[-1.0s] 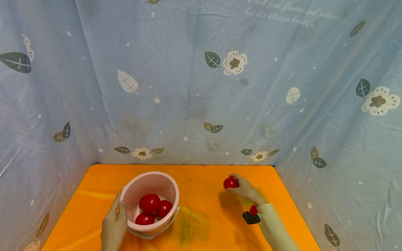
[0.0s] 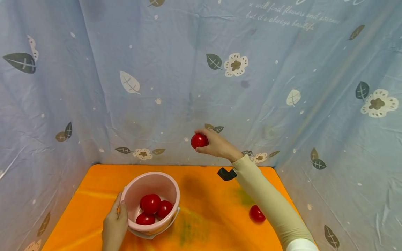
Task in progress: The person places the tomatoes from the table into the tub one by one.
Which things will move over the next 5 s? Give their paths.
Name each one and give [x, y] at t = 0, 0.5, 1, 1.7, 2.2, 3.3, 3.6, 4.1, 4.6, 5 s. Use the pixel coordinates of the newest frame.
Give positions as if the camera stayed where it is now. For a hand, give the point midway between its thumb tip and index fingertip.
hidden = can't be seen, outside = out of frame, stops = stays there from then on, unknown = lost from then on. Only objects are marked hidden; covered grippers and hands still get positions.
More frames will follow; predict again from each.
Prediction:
red tomato: [199, 141] [171, 146] [149, 173] [144, 195] stops
right hand: [196, 141] [167, 148] [144, 176] [140, 202] [136, 203] [143, 195] [148, 179] [193, 161] [245, 171] [255, 195]

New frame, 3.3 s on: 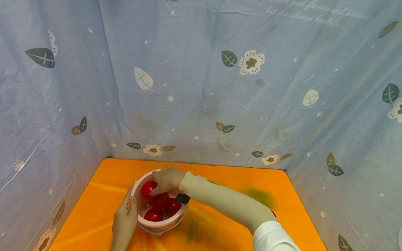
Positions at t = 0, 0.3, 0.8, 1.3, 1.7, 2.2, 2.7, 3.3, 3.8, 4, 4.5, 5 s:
red tomato: [273, 214] [273, 214] [273, 214] [273, 214] [273, 214] [271, 214] [268, 212] [262, 183] [239, 155] [223, 150] [181, 160] [168, 180]
right hand: [153, 191] [158, 176] [203, 160] [256, 173] [265, 198] [263, 212] [261, 213] [253, 180] [230, 153] [214, 148] [175, 161] [166, 185]

